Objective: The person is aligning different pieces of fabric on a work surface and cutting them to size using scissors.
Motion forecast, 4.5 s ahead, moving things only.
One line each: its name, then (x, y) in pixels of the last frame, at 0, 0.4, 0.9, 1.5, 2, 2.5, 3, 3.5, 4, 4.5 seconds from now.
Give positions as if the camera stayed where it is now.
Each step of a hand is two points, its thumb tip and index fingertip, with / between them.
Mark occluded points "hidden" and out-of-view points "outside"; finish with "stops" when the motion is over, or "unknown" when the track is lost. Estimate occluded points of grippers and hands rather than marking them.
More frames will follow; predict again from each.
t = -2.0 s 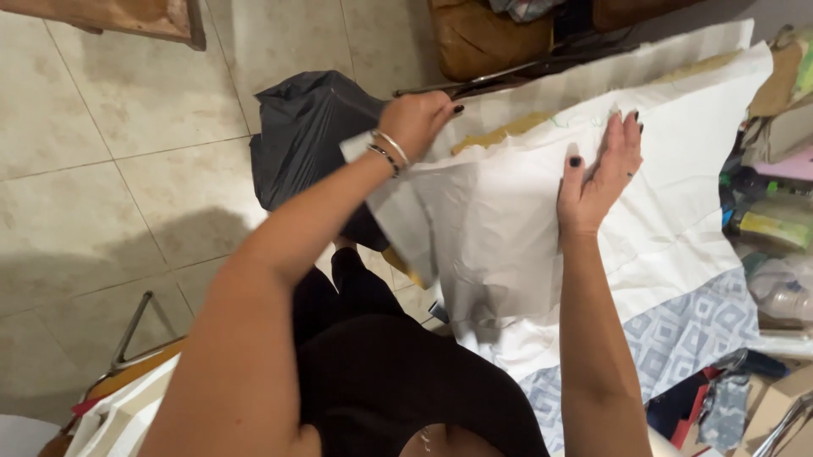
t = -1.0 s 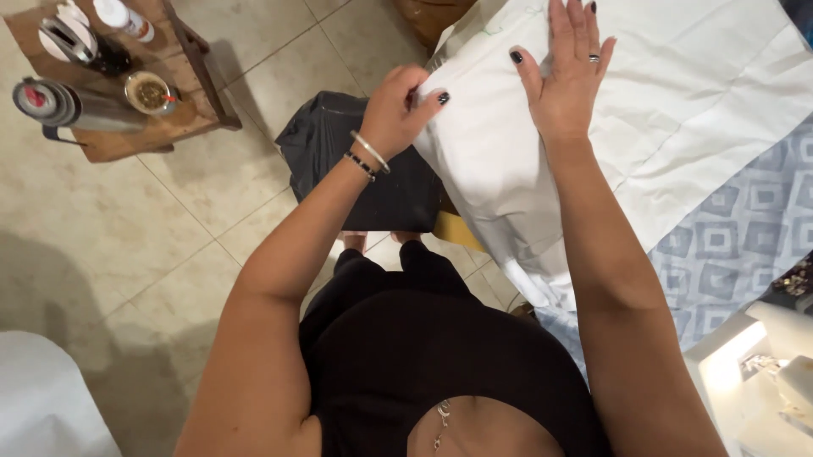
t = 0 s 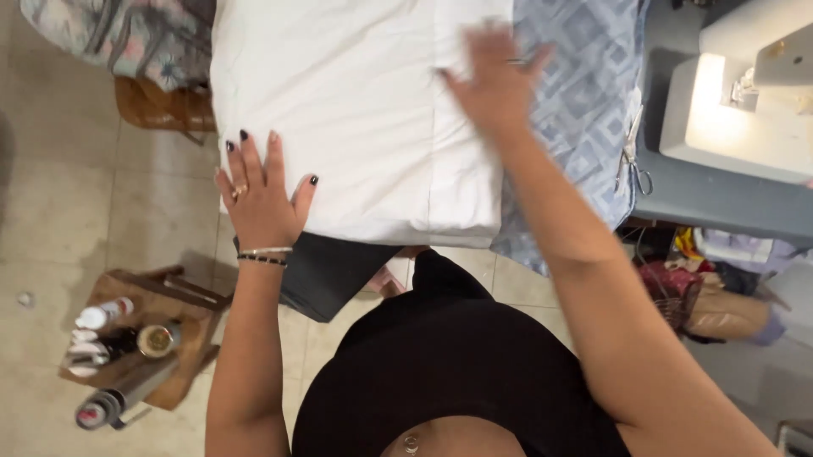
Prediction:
white fabric panel with blue patterned band: (400, 108) (404, 59) (410, 86) (414, 78) (427, 43) (412, 42) (417, 1) (412, 6) (433, 28) (445, 54)
dark mesh and blue fabric strip: hidden (618, 4) (618, 4) (618, 4) (618, 4) (598, 51) (585, 56) (585, 56) (585, 56) (564, 152)
left hand: (311, 178)/(274, 138) (321, 138)/(285, 90) outside outside outside outside outside outside (597, 95)/(594, 73) (599, 183)/(606, 159)
right hand: (436, 77)/(467, 29) (544, 76)/(585, 33) outside outside outside outside (562, 11)/outside (570, 85)/(599, 58) (593, 165)/(601, 132) (613, 230)/(585, 226)

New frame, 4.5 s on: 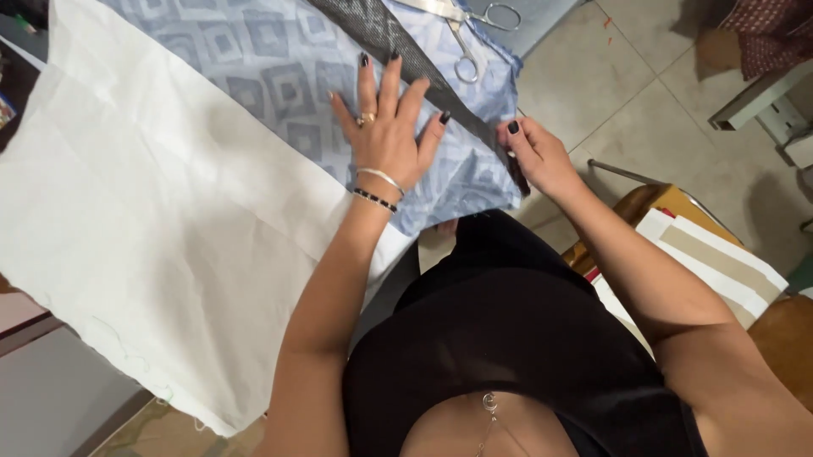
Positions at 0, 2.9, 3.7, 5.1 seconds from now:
white fabric panel with blue patterned band: (229, 171) (298, 228) (314, 229) (303, 227)
dark mesh and blue fabric strip: (426, 57) (504, 133) (504, 133) (509, 140)
silver metal scissors: (460, 18) outside (588, 232) (579, 146)
left hand: (441, 116)/(425, 82) (528, 219)/(522, 216) (521, 223)/(521, 222) (511, 224)/(504, 223)
right hand: (511, 125)/(495, 131) (662, 77)/(711, 24) (614, 270)/(588, 263) (538, 203)/(562, 187)

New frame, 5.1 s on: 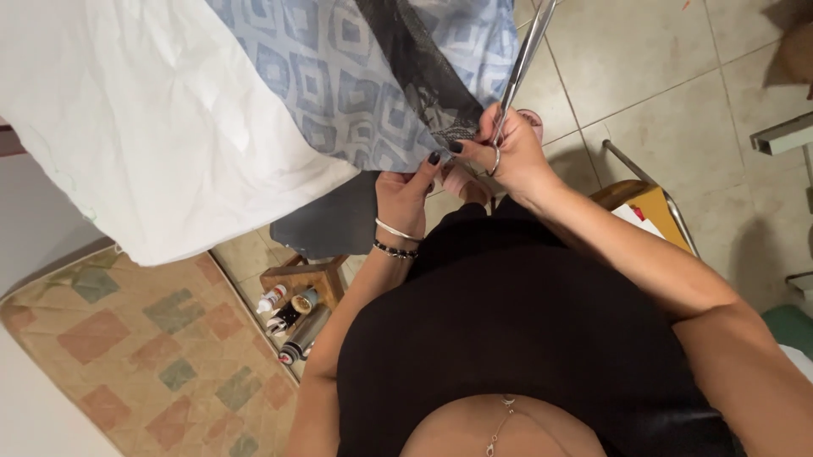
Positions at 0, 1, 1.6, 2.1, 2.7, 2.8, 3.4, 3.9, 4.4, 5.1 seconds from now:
white fabric panel with blue patterned band: (235, 102) (240, 107) (250, 127) (253, 123) (254, 123) (253, 123) (248, 116) (231, 106) (215, 102) (153, 88)
dark mesh and blue fabric strip: (445, 63) (451, 75) (451, 75) (451, 75) (451, 75) (451, 75) (444, 69) (441, 47) (422, 29) outside
silver metal scissors: (511, 91) (546, 150) (526, 203) (526, 199) (525, 198) (524, 195) (505, 92) (515, 74) outside outside
left hand: (435, 162)/(430, 160) (444, 152)/(444, 165) (446, 154)/(453, 163) (448, 152)/(455, 159) (448, 151)/(455, 158) (447, 151)/(456, 159) (427, 157)/(436, 177) (435, 145)/(435, 143) (421, 123)/(426, 124) (327, 159)/(317, 159)
right hand: (455, 145)/(486, 136) (548, 193)/(533, 184) (547, 246)/(555, 245) (547, 241)/(556, 242) (536, 238)/(546, 237) (538, 238)/(544, 234) (472, 134)/(478, 129) (481, 128)/(490, 122) outside (470, 49)/(460, 54)

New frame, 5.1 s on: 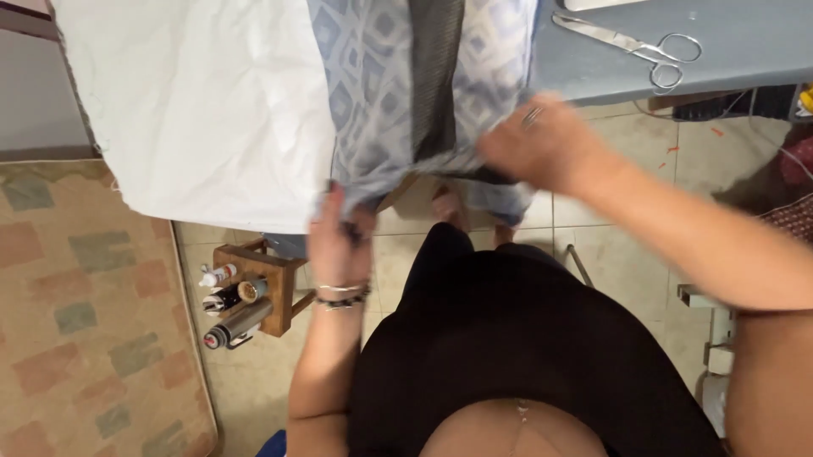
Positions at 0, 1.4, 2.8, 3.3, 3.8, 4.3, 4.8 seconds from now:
white fabric panel with blue patterned band: (248, 102) (227, 73) (128, 3) (223, 8) (234, 78) (304, 46) (247, 5)
dark mesh and blue fabric strip: (464, 95) (506, 75) (579, 106) (607, 127) (519, 77) outside outside
left hand: (363, 207)/(355, 204) (142, 161)/(106, 145) outside outside (384, 265)/(430, 200) outside outside
right hand: (506, 166)/(496, 165) (669, 83)/(694, 22) (663, 112)/(653, 115) (666, 164)/(693, 138) outside outside outside

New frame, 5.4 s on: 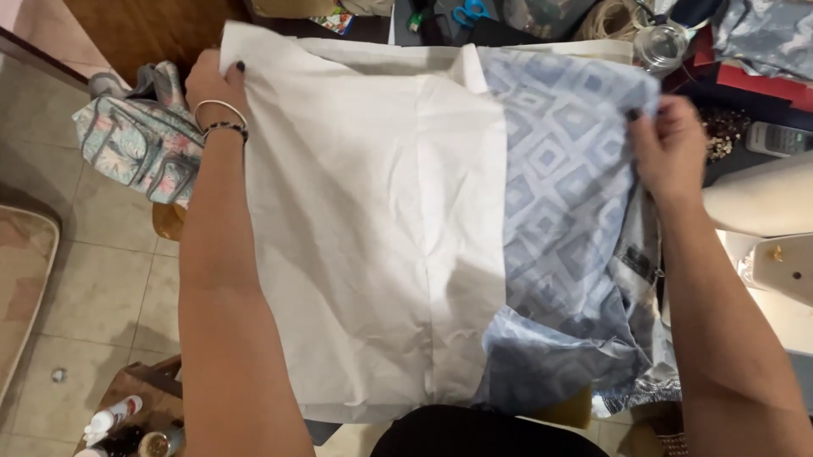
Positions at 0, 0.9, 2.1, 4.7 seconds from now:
white fabric panel with blue patterned band: (426, 228) (430, 366) (398, 387) (403, 362)
dark mesh and blue fabric strip: (639, 292) outside (640, 405) outside
left hand: (230, 62)/(227, 73) (240, 362)/(190, 365) (204, 355)/(182, 360) unknown
right hand: (636, 115)/(642, 106) (646, 430)/(657, 388) (622, 448)/(588, 437) (589, 419)/(598, 421)

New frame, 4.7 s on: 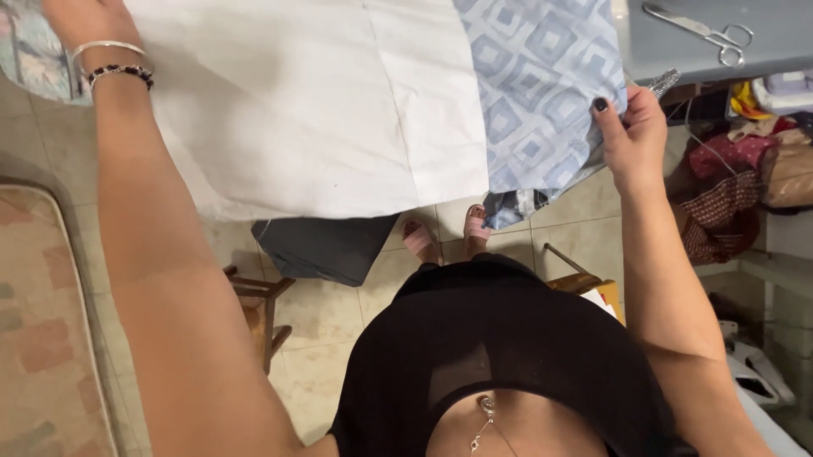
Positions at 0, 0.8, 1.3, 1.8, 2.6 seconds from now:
white fabric panel with blue patterned band: (381, 102) outside outside outside outside
dark mesh and blue fabric strip: (597, 159) (673, 183) (764, 138) (770, 120) outside
right hand: (594, 106)/(605, 106) (699, 216)/(685, 206) (759, 160)/(751, 140) (768, 133)/(755, 121) outside

